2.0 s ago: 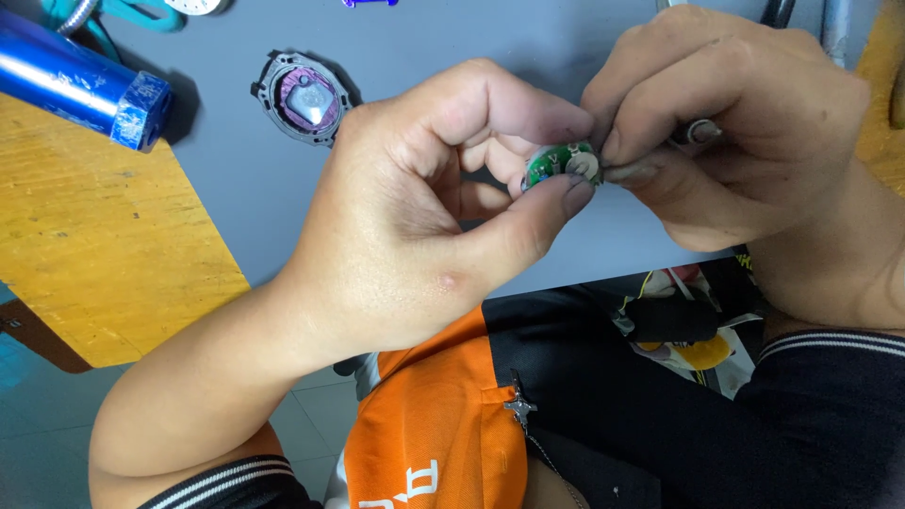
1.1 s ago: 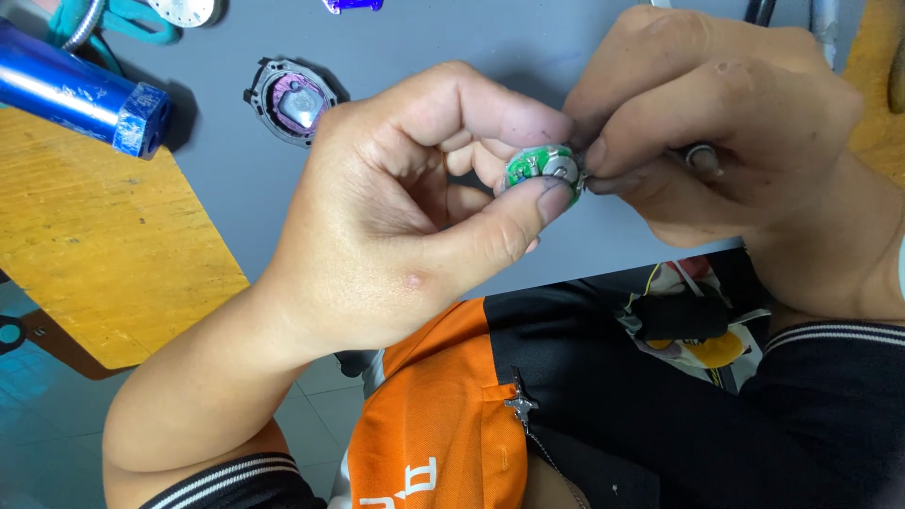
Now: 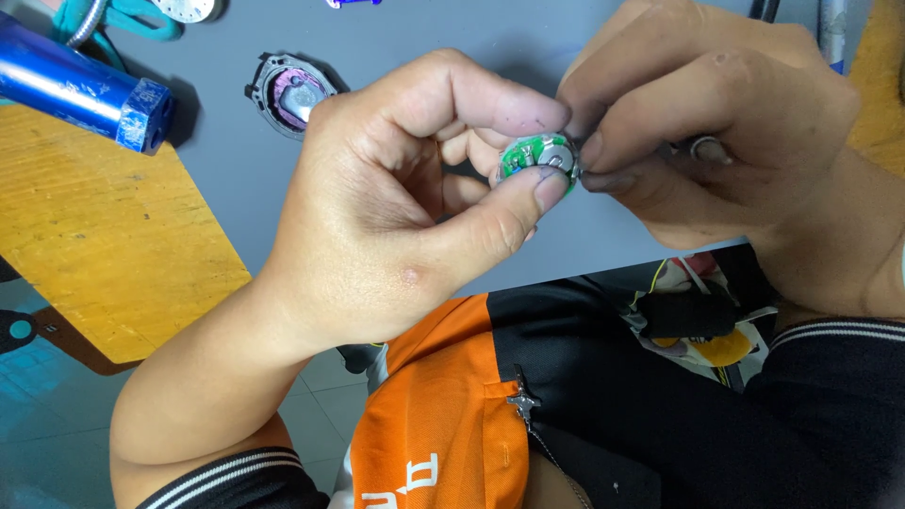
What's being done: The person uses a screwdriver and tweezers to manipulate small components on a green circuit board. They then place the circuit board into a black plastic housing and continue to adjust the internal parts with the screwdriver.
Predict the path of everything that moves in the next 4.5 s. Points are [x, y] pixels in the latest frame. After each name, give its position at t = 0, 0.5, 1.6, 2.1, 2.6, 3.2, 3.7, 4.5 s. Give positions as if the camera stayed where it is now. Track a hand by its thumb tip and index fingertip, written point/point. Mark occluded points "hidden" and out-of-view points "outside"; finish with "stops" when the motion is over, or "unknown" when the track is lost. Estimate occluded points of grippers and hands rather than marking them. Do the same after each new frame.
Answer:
round green circuit board: [537, 160] [537, 155] [517, 118] [502, 98] [502, 101] [503, 108] [538, 146] [542, 143]
dark gray precision screwdriver: [699, 148] [708, 158] [690, 93] [643, 173] [639, 170] [622, 173] [707, 100] [719, 108]
left hand: [557, 184]/[555, 128] [558, 180]/[548, 124] [536, 142]/[520, 87] [515, 108]/[489, 72] [509, 110]/[488, 80] [519, 112]/[498, 93] [558, 161]/[549, 125] [556, 163]/[550, 115]
right hand: [579, 165]/[596, 153] [579, 163]/[595, 149] [588, 105]/[602, 79] [541, 139]/[549, 133] [544, 135]/[532, 139] [531, 134]/[536, 140] [579, 125]/[596, 130] [604, 99]/[626, 101]

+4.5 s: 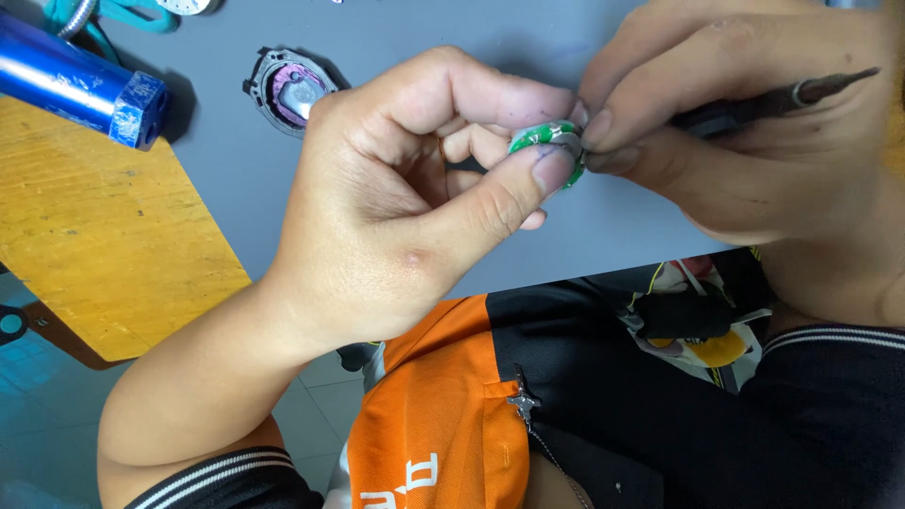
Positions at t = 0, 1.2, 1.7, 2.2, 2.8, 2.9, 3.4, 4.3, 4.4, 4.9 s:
round green circuit board: [547, 147] [540, 136] [529, 128] [492, 76] [509, 99] [508, 104] [512, 109] [521, 113] stops
dark gray precision screwdriver: [728, 115] [790, 78] [793, 96] outside [783, 186] [777, 224] [728, 287] stops
left hand: [563, 169]/[557, 119] [553, 152]/[543, 108] [540, 137]/[520, 106] [497, 79]/[478, 51] [519, 108]/[493, 84] [515, 112]/[496, 70] [524, 121]/[533, 65] [533, 125]/[543, 72] stops
right hand: [611, 103]/[633, 105] [681, 48]/[682, 45] outside/[725, 29] outside [725, 183]/[743, 145] [700, 202]/[697, 137] [650, 225]/[666, 219] [645, 217]/[644, 173] [641, 217]/[648, 188] [654, 222]/[668, 210]

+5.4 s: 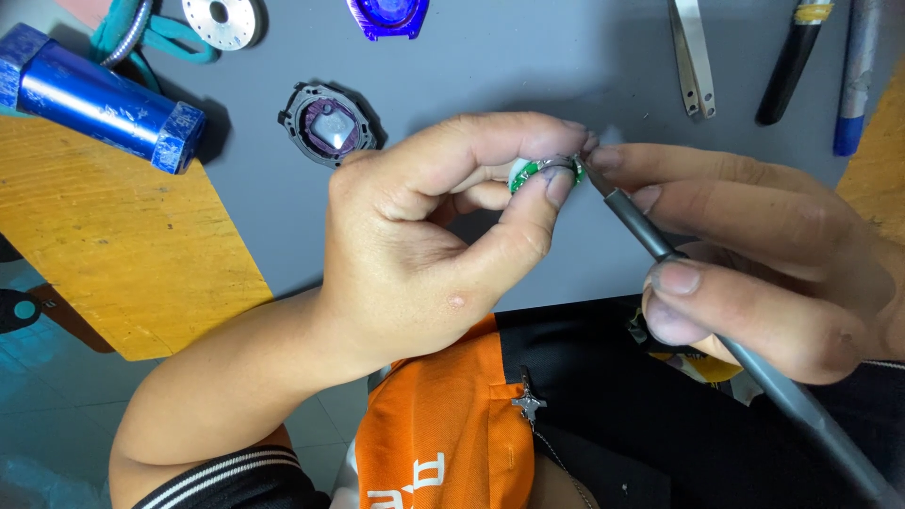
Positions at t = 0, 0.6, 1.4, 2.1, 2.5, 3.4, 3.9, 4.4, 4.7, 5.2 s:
round green circuit board: [546, 174] [547, 177] [550, 197] [546, 195] [554, 197] [560, 194] [584, 186] [586, 196] [582, 202] [579, 203]
dark gray precision screwdriver: [735, 346] [727, 353] [707, 367] [705, 368] [710, 371] [716, 367] [736, 374] [731, 378] [730, 381] [725, 388]
left hand: [559, 177]/[569, 139] [561, 181]/[574, 145] [564, 194]/[582, 165] [563, 191]/[580, 158] [570, 195]/[588, 163] [579, 197]/[596, 162] [578, 198]/[549, 62] [588, 211]/[590, 147] [586, 214]/[593, 157] [571, 213]/[580, 142]
right hand: [667, 268]/[682, 270] [668, 269]/[688, 277] [656, 316]/[688, 321] [651, 318]/[685, 319] [653, 313]/[692, 319] [651, 319]/[694, 319] [667, 339]/[701, 323] [667, 354]/[702, 339] [670, 348]/[704, 345] [670, 335]/[704, 347]

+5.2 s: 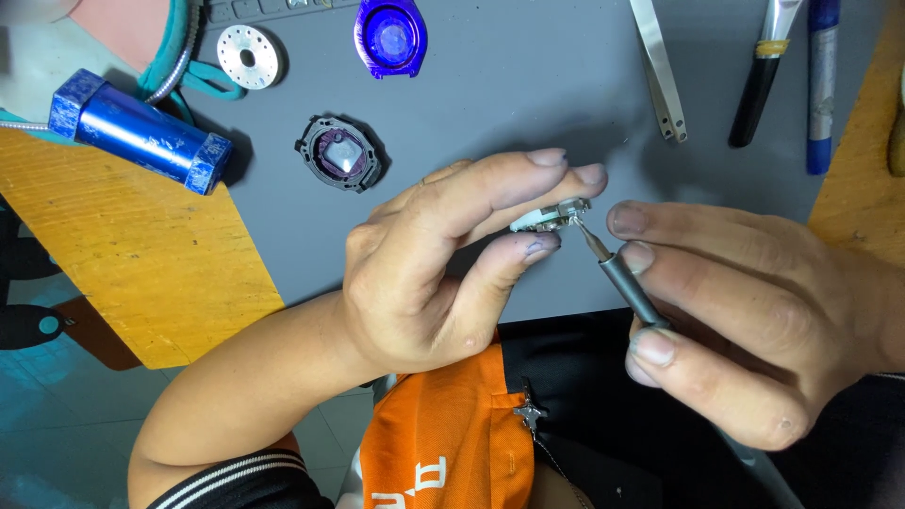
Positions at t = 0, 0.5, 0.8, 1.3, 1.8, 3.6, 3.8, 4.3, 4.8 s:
round green circuit board: [549, 216] [547, 209] [551, 206] [545, 186] [535, 199] [467, 140] [457, 135] stops
dark gray precision screwdriver: [687, 379] [702, 382] [710, 382] [712, 357] [729, 349] [668, 243] [645, 252] [657, 255] [648, 254]
left hand: [543, 225]/[546, 166] [536, 217]/[539, 156] [544, 213]/[543, 149] [549, 198]/[548, 135] [544, 206]/[556, 180] [487, 146]/[431, 68] [477, 144]/[445, 89] [476, 145]/[451, 98] [470, 148]/[453, 102]
right hand: [642, 334]/[667, 342] [628, 345]/[681, 321] [612, 330]/[692, 304] [609, 306]/[678, 275] [633, 291]/[679, 267] [753, 295]/[764, 285] [709, 307]/[715, 301] [738, 300]/[742, 305] [733, 292]/[729, 308]

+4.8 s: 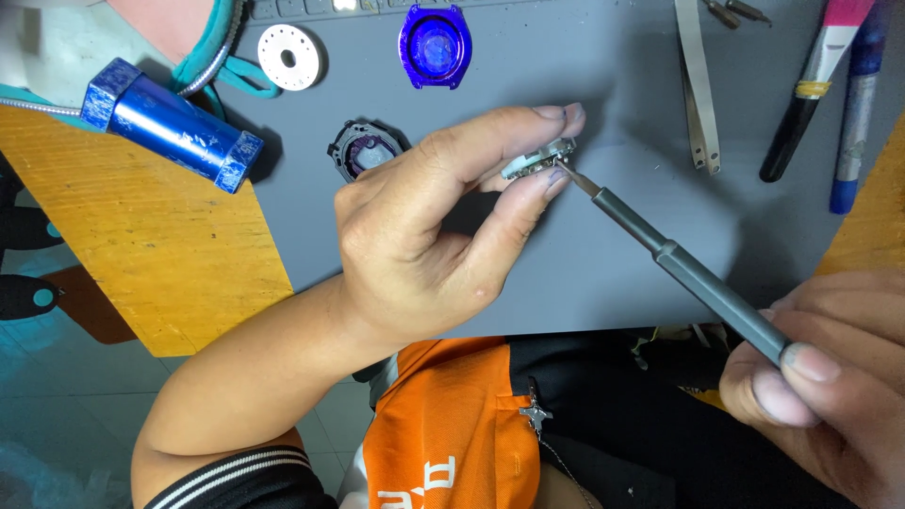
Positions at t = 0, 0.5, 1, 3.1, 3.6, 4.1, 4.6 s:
round green circuit board: [539, 158] [539, 159] [537, 166] [517, 114] [434, 258] [461, 314] [519, 227]
dark gray precision screwdriver: [703, 283] [699, 282] [688, 279] [780, 135] [601, 218] [529, 280] [529, 280]
left hand: [554, 170]/[546, 123] [553, 169]/[548, 128] [553, 168]/[540, 126] [528, 129]/[494, 52] [390, 222]/[384, 280] [445, 329]/[418, 226] [395, 264]/[276, 189]
right hand: [787, 327]/[794, 347] [771, 322]/[783, 345] [706, 330]/[763, 335] [816, 228]/[810, 209] [638, 262]/[599, 219] [447, 341]/[457, 299] [539, 242]/[530, 200]

